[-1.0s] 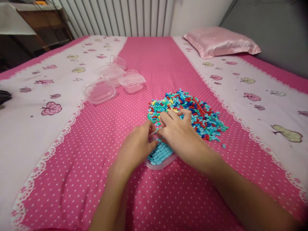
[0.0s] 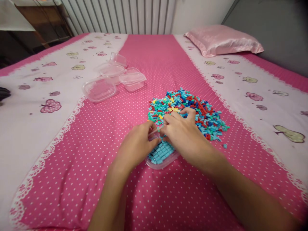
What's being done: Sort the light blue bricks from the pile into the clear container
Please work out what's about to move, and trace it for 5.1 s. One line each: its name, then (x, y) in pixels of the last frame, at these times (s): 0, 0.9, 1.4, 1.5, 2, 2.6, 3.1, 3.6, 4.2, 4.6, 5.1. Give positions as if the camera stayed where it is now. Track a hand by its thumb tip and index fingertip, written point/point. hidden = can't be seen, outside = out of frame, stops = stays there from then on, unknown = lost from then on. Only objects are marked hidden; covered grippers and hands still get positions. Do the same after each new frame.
small light blue brick: (225, 146) (224, 147) (172, 134) hidden hidden hidden hidden hidden hidden hidden hidden
left hand: (157, 138)/(155, 137) (158, 131)/(153, 135) (160, 136)/(156, 129) (160, 137)/(156, 129) (162, 139)/(157, 131) (160, 137)/(156, 130) (152, 134)/(149, 140) (159, 143)/(172, 140) (157, 146)/(170, 130) (151, 148)/(165, 131) (155, 143)/(163, 127)
right hand: (163, 131)/(164, 136) (226, 146)/(219, 143) (181, 133)/(176, 131) (170, 133)/(166, 135) (166, 134)/(164, 135) (168, 128)/(166, 130) (174, 109)/(172, 110) (175, 128)/(173, 128) (174, 130)/(173, 130) (179, 121)/(169, 131) (172, 131)/(161, 137)

